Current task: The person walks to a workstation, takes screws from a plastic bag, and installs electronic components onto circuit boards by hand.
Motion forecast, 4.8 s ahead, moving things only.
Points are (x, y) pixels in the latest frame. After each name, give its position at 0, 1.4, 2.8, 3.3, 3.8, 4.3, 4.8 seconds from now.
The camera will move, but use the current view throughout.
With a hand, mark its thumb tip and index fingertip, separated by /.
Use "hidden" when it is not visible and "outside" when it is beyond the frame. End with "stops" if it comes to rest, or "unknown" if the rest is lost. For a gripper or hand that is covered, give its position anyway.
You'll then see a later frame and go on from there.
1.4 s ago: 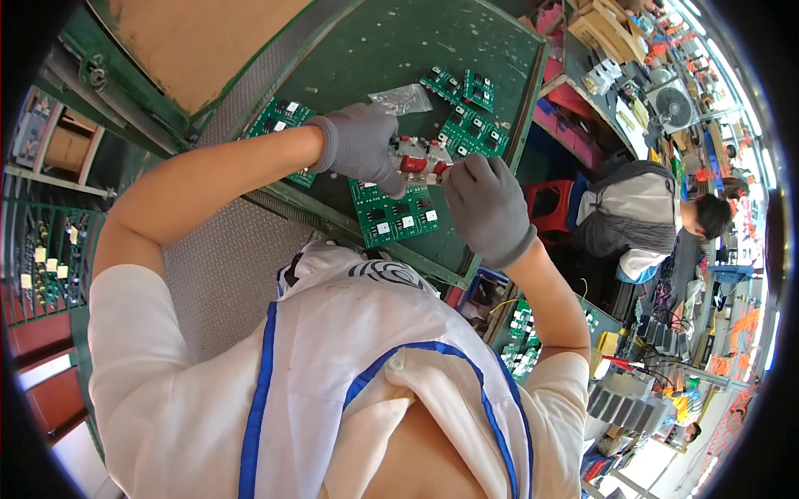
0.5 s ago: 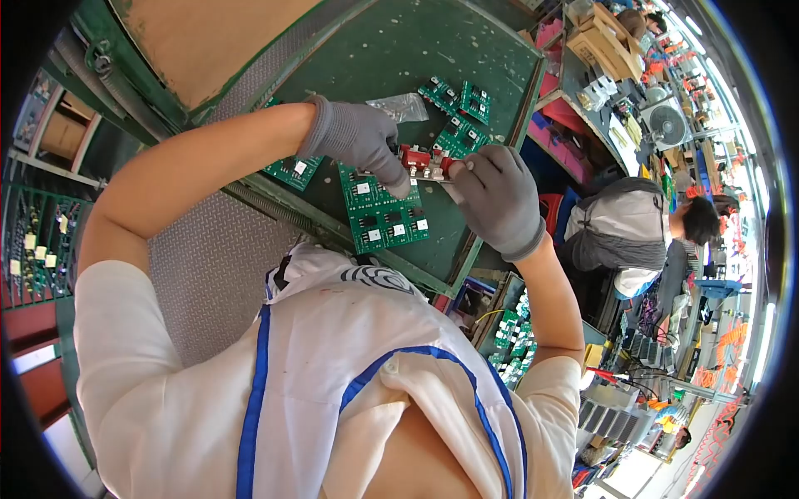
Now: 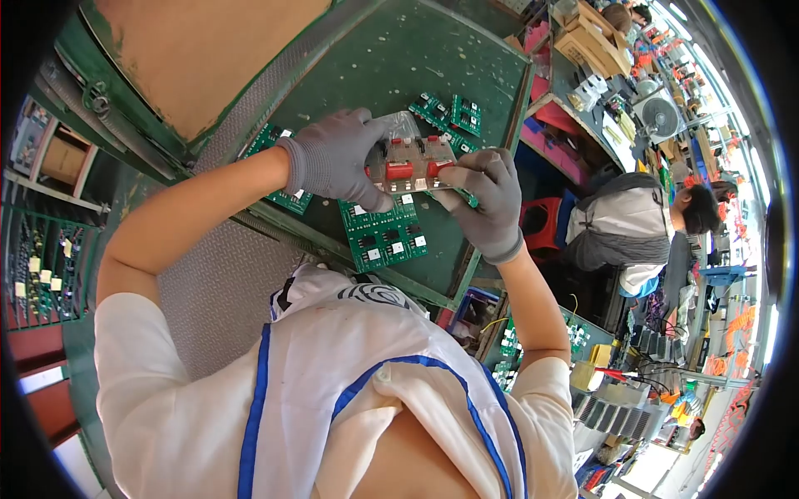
three-section circuit board with red capacitors: (415, 165) (408, 144) (429, 134) (412, 146) (415, 153) (428, 159) (448, 172)
left hand: (380, 206)/(373, 134) (374, 121)/(376, 185) (407, 154)/(430, 183) (392, 162)/(419, 177) (393, 168)/(423, 181) (399, 165)/(419, 207) (416, 180)/(431, 216)
right hand: (442, 189)/(452, 172) (452, 143)/(461, 122) (462, 200)/(467, 185) (398, 219)/(405, 209) (399, 223)/(406, 214) (472, 199)/(484, 193) (463, 219)/(462, 200)

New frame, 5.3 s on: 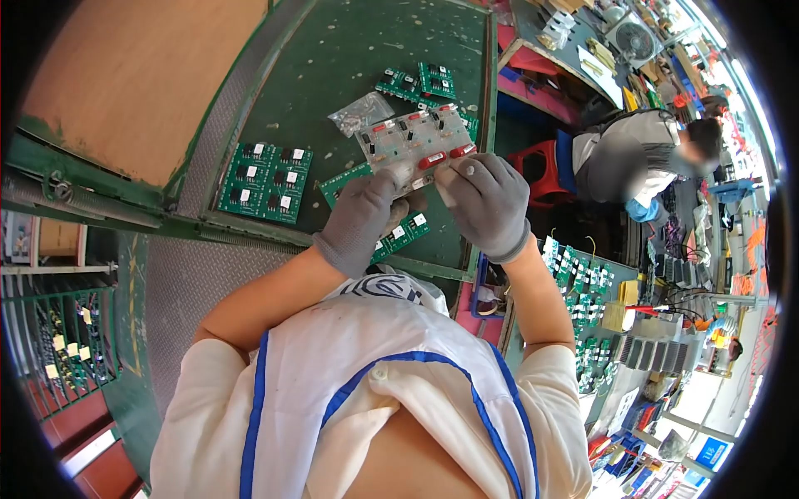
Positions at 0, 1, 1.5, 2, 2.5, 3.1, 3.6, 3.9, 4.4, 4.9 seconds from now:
three-section circuit board with red capacitors: (416, 147) (408, 141) (398, 122) (407, 138) (405, 137) (402, 129) (393, 101) (395, 99) (393, 94) (295, 62)
left hand: (395, 161)/(421, 187) (376, 150)/(416, 177) (375, 138)/(415, 143) (382, 138)/(428, 166) (390, 143)/(427, 180) (388, 143)/(418, 162) (366, 119)/(412, 133) (370, 117)/(414, 130) (371, 115)/(409, 129) (283, 88)/(264, 90)
right hand: (446, 186)/(443, 175) (447, 177)/(437, 150) (396, 214)/(392, 199) (424, 188)/(418, 173) (426, 200)/(416, 175) (410, 196)/(406, 182) (410, 171)/(416, 140) (405, 165)/(406, 146) (418, 156)/(419, 133) (439, 161)/(436, 146)

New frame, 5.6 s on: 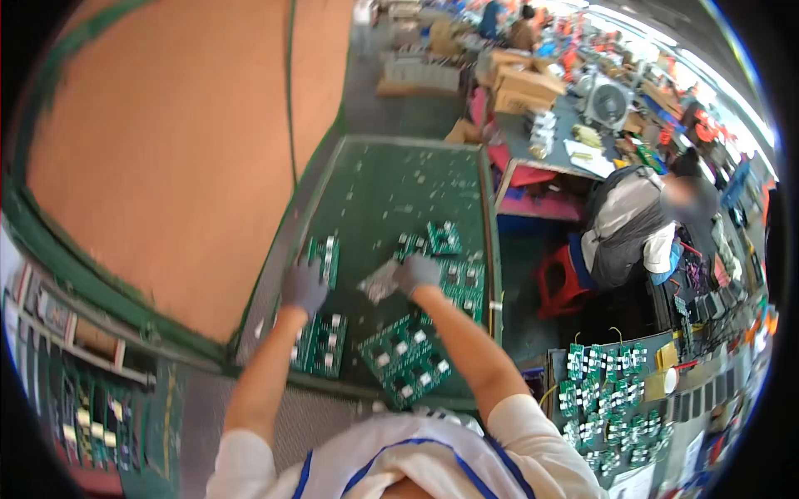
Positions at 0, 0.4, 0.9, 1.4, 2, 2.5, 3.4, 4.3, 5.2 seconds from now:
small clear plastic bag: (380, 282) (375, 278) (364, 277) (373, 279) (387, 264) (389, 272) (373, 279) (356, 287) (369, 281)
handful of small metal screws: hidden hidden hidden hidden hidden hidden hidden (375, 292) (332, 306)
left hand: (322, 282)/(317, 261) (360, 279)/(351, 269) (363, 268)/(370, 270) (374, 272)/(373, 280) (370, 269)/(383, 260) (368, 280)/(389, 274) (356, 284)/(372, 275) (355, 276)/(366, 267) (323, 284)/(335, 284)
right hand: (397, 267)/(406, 269) (388, 266)/(390, 264) (373, 282)/(375, 273) (386, 273)/(390, 273) (410, 271)/(415, 261) (411, 258)/(404, 251) (385, 268)/(380, 257) (359, 281)/(350, 271) (395, 262)/(395, 254)

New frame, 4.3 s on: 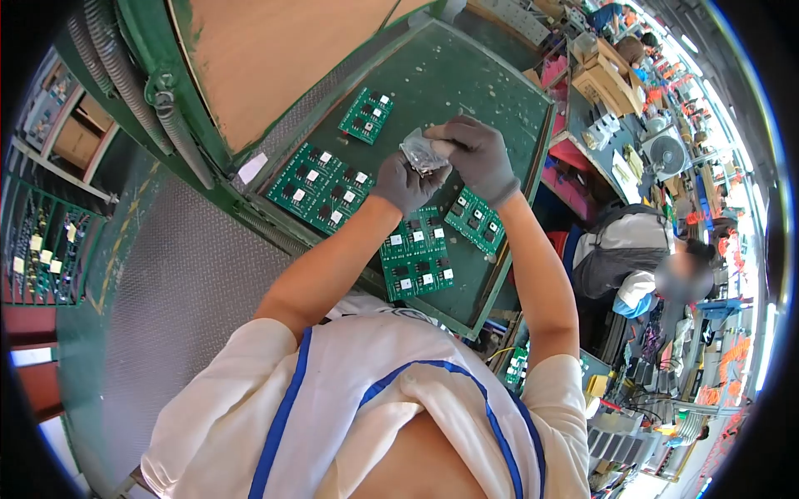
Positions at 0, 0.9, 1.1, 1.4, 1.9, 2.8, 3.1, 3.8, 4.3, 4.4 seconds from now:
two-section circuit board with red capacitors: (461, 144) (461, 144) (461, 144) (461, 144) (461, 144) (460, 150) (458, 152) (451, 161) (442, 139) (441, 134)
handful of small metal screws: (424, 168) (373, 161) (373, 169) (390, 176) (412, 200) (409, 180) (401, 182) (397, 183) (398, 181) (404, 179)
left hand: (411, 143)/(429, 139) (374, 135)/(389, 140) (376, 140)/(391, 146) (394, 148)/(411, 159) (414, 151)/(425, 165) (416, 159)/(431, 159) (408, 159)/(426, 162) (404, 159)/(421, 163) (402, 151)/(417, 159) (404, 147)/(420, 157)
right hand: (440, 146)/(435, 132) (448, 151)/(451, 144) (471, 142)/(475, 134) (452, 153)/(454, 141) (428, 177)/(430, 174) (467, 142)/(463, 137) (466, 141)/(461, 136) (461, 147)/(453, 144) (465, 130)/(458, 127) (465, 129)/(459, 126)

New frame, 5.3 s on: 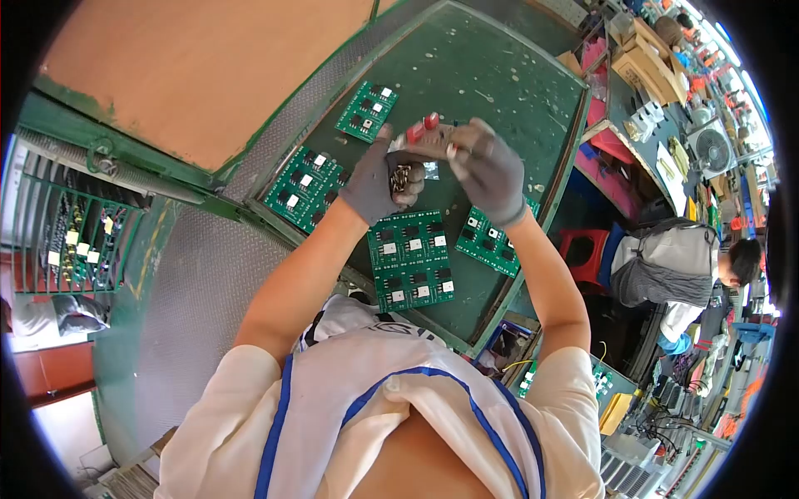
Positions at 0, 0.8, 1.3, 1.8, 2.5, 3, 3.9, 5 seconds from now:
two-section circuit board with red capacitors: (424, 138) (457, 189) (448, 187) (453, 201) (465, 194) (459, 184) (453, 185) (424, 134)
left hand: (397, 130)/(425, 155) (426, 171)/(446, 202) (421, 174)/(437, 203) (402, 145)/(438, 199) (456, 190)/(466, 193) (451, 186)/(459, 187) (442, 184)/(450, 186) (402, 126)/(430, 127)
right hand: (461, 154)/(460, 143) (513, 187)/(502, 187) (487, 147)/(485, 142) (464, 160)/(457, 165) (479, 160)/(482, 154) (469, 157)/(470, 151) (465, 148)/(470, 140) (412, 186)/(412, 174)

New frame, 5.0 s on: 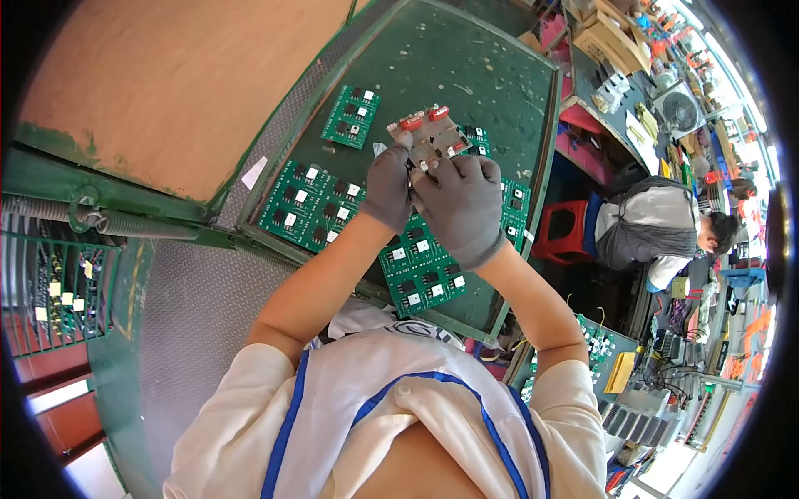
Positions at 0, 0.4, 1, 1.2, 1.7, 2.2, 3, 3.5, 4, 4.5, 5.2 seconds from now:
two-section circuit board with red capacitors: (427, 138) (430, 136) (459, 160) (460, 158) (465, 162) (461, 172) (437, 169) (429, 155) (430, 138) (437, 72) (434, 89)
handful of small metal screws: hidden hidden hidden hidden hidden hidden hidden hidden hidden (376, 170) (402, 179)
left hand: (404, 131)/(432, 130) (404, 131)/(433, 130) (436, 150)/(447, 159) (439, 149)/(447, 153) (447, 157)/(454, 161) (446, 167)/(453, 172) (418, 157)/(430, 164) (404, 144)/(422, 146) (404, 121)/(422, 139) (368, 146)/(387, 147) (390, 144)/(419, 159)
right hand: (427, 193)/(427, 182) (418, 191)/(415, 177) (513, 124)/(509, 118) (505, 133)/(499, 116) (498, 146)/(492, 134) (497, 153)/(487, 145) (463, 142)/(464, 141) (469, 121)/(452, 104) (472, 103)/(441, 120) (444, 85)/(445, 68) (418, 172)/(411, 160)

